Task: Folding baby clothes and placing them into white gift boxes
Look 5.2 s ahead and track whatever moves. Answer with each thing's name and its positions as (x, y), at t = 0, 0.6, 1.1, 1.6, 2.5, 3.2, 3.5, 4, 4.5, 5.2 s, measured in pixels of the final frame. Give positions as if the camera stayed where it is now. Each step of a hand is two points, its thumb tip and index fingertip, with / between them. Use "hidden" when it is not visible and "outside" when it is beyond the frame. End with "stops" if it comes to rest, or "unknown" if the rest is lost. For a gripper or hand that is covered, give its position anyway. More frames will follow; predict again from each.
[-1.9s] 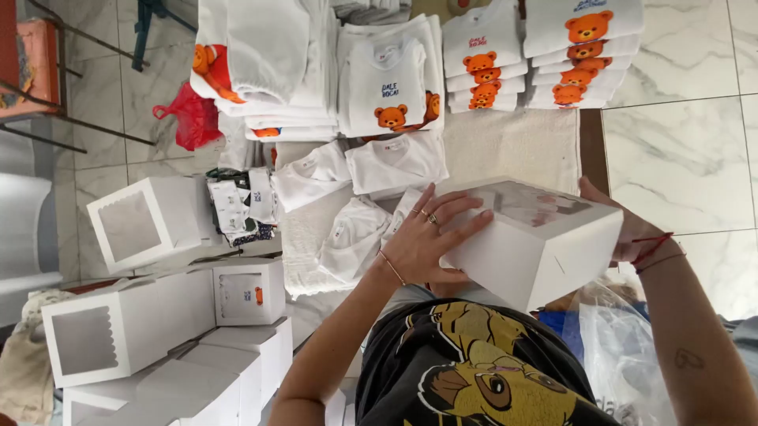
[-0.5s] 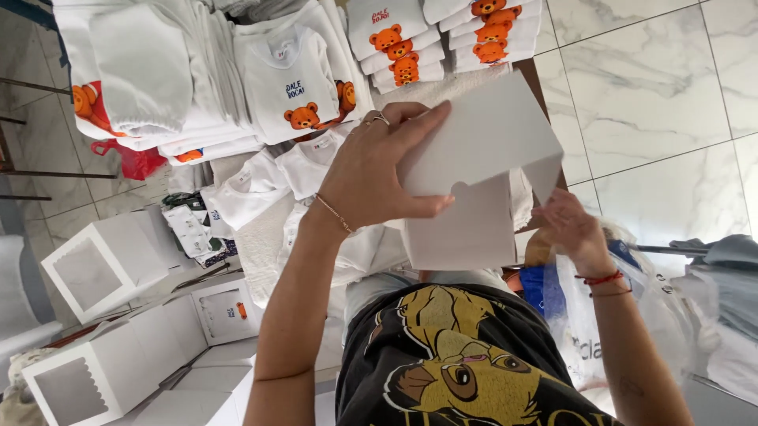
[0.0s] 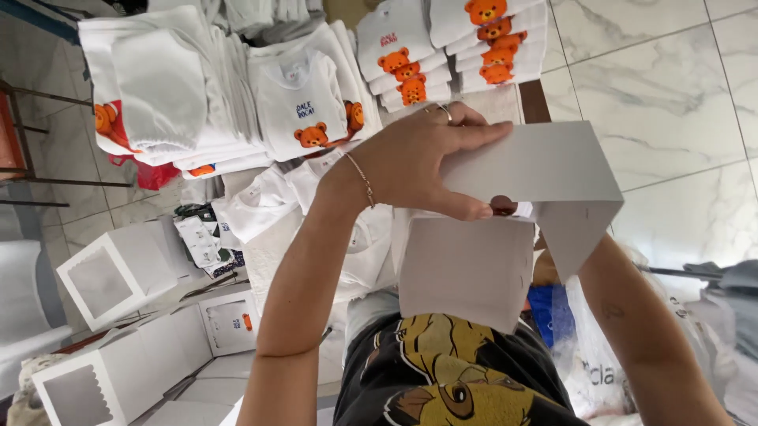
white gift box with window lid: (509, 219) (516, 211) (492, 231) (505, 201) (489, 166) stops
folded white Dale Boca bodysuit: (298, 104) (298, 104) (298, 104) (298, 104) (288, 87) (291, 225) (292, 230) stops
folded blanket with blue-shirted bear: (349, 89) (349, 89) (349, 89) (349, 89) (349, 89) (303, 84) (334, 113) (510, 252) (488, 242) (490, 227)
left hand: (483, 216)/(509, 128) (468, 199)/(492, 119) (466, 153)/(471, 179) (431, 82)/(457, 120) (293, 116)/(279, 92) (297, 239)/(279, 224) (320, 237)/(317, 230) (469, 243)/(448, 210) (455, 231)/(435, 200) (461, 240)/(465, 192)
right hand: (555, 190)/(543, 177) (526, 173)/(512, 159) (592, 227)/(560, 202) (576, 206)/(571, 204) (353, 149)/(365, 118) (303, 66)/(314, 75) (358, 118)/(336, 80) (534, 250)/(538, 242) (523, 233)/(529, 210) (528, 224)/(515, 211)

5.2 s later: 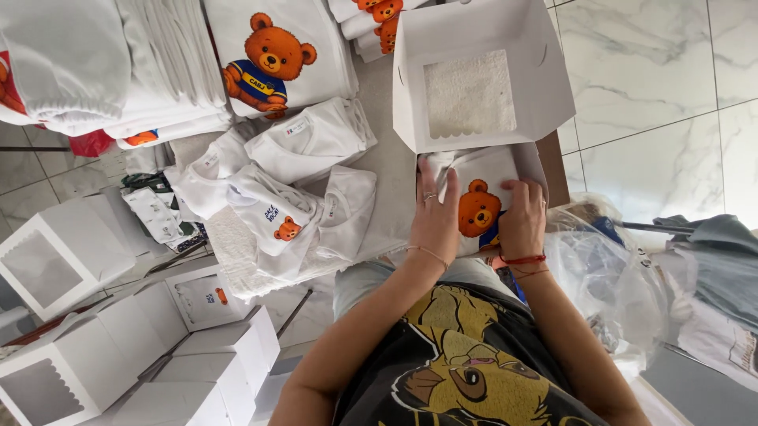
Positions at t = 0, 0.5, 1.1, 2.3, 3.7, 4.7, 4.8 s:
folded blanket with blue-shirted bear: (477, 201) (469, 201) (467, 199) (497, 197) stops
folded white baby pants: (69, 59) (69, 59) (69, 59) outside (446, 200) hidden hidden
left hand: (448, 219)/(453, 167) (445, 233)/(445, 201) (375, 159)/(374, 153) outside (301, 232)/(286, 222) (194, 211)/(183, 215) (188, 210)/(185, 215)
right hand: (519, 199)/(505, 186) (505, 236)/(490, 215) (442, 230)/(439, 204) (247, 193)/(260, 203) (454, 229)/(467, 197) (195, 261)/(187, 260) (193, 259)/(185, 258)

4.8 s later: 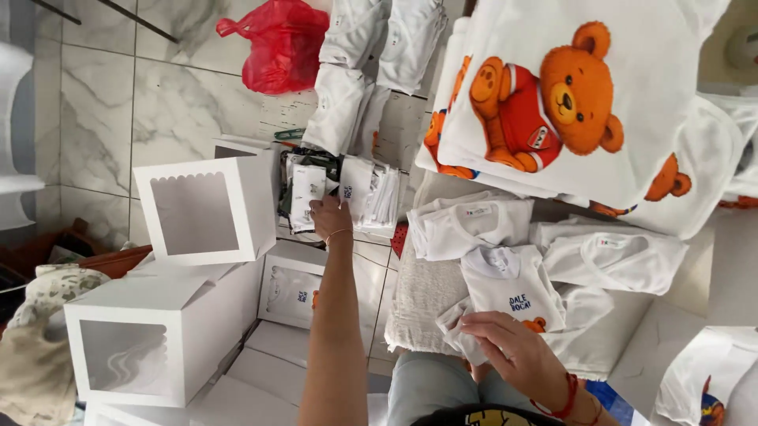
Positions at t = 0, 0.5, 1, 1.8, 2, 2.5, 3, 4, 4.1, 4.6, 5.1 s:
folded white Dale Boca bodysuit: (512, 293) (512, 293) (512, 293) (512, 293) (512, 293) (512, 293) (512, 293) (522, 297) (521, 294) outside outside
small white Dale Boca baby hat: (358, 189) (562, 342) outside outside outside outside outside outside outside outside hidden
folded white wrap shirt with bear: (583, 317) (583, 317) (583, 317) (605, 330) (619, 342) (716, 424) outside outside outside outside hidden
left hand: (344, 201)/(338, 205) (514, 348)/(497, 342) outside/(742, 408) (569, 369)/(598, 339) (581, 362)/(604, 338) (616, 423)/(627, 355) outside (534, 337)/(531, 308) (530, 334)/(537, 301) outside outside/(757, 367)
right hand: (477, 338)/(461, 330) (592, 390)/(554, 342) (734, 408)/outside (667, 392)/(663, 371) (614, 342)/(613, 341) outside/(707, 379) outside outside/(757, 413) (701, 420)/(697, 392) outside/(698, 391) outside

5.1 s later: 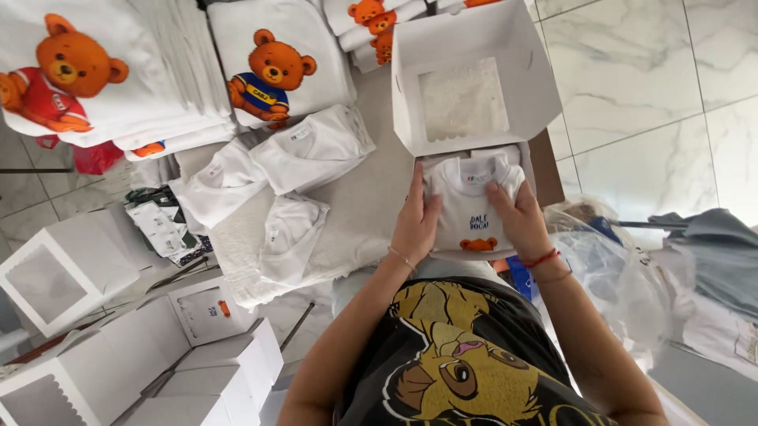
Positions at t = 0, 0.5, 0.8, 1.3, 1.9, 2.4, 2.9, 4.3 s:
white gift box with window lid: (471, 140) (471, 140) (471, 140) (471, 140) (471, 140) (484, 137) (477, 214) (473, 208)
folded white Dale Boca bodysuit: (474, 207) (476, 197) (472, 199) (485, 196) (481, 196) (481, 196) (482, 207) (475, 207)
left hand: (439, 196)/(418, 166) (461, 235)/(441, 195) (444, 200)/(435, 205) (456, 201)/(453, 193) (464, 203)/(451, 200) (436, 180)/(424, 126) (403, 210)/(430, 186) (428, 218)/(400, 193)
right hand: (480, 181)/(490, 180) (474, 214)/(489, 181) (493, 189)/(511, 164) (508, 177)/(535, 158) (502, 187)/(504, 170) (564, 136)/(562, 109) (538, 237)/(550, 208) (525, 212)/(527, 197)

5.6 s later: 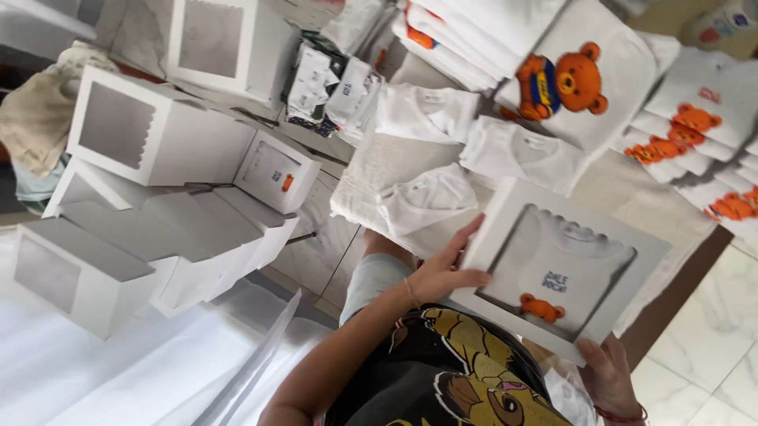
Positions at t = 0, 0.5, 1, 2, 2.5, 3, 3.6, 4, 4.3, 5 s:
white gift box with window lid: (563, 270) (293, 185) (267, 176) (257, 173) stops
white gift box with window lid: (231, 45) (231, 45) (231, 45) (265, 77) (466, 223) (565, 294) (569, 282) (602, 318) (584, 305) (598, 290)
folded white Dale Boca bodysuit: (559, 272) (284, 184) (261, 172) (250, 170) stops
left hand: (486, 281)/(483, 216) (274, 228)/(266, 216) (254, 202)/(244, 207) (232, 109)/(203, 86) (444, 285)/(430, 208) (548, 340)/(569, 267) (585, 302)/(614, 228) (647, 361)/(743, 297) (754, 299)/(737, 254) (703, 164)/(676, 188)
right hand: (576, 340)/(565, 325) (301, 165)/(312, 151) (291, 157)/(283, 143) (251, 70)/(285, 78) (498, 292)/(539, 228) (554, 335)/(642, 323) (557, 366)/(644, 340) (650, 321)/(639, 298) (585, 292)/(546, 276) (666, 375)/outside

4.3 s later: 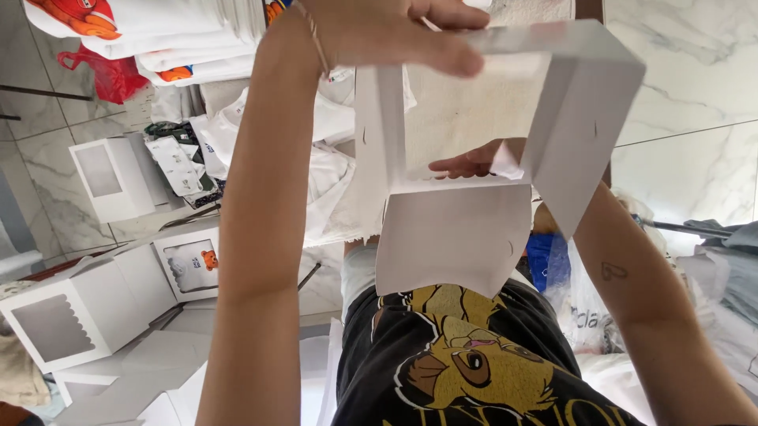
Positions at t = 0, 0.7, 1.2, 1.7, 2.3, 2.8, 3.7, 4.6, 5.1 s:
white gift box with window lid: (480, 166) (481, 141) (490, 95) (492, 77) stops
folded blanket with blue-shirted bear: (324, 7) (324, 7) (324, 2) outside (475, 208) (480, 165) (473, 151) (399, 153) (399, 153)
left hand: (478, 65)/(486, 21) outside (292, 30)/(267, 34) outside (371, 208)/(382, 165) (440, 179)/(415, 147) (449, 174)/(451, 139) (252, 176)/(252, 150) (246, 141)/(208, 109)
right hand: (465, 156)/(434, 166) (565, 178)/(606, 72) (568, 63)/(550, 40) (562, 125)/(563, 103) (496, 183)/(494, 158) (509, 148)/(534, 114) (463, 173)/(486, 126) unknown

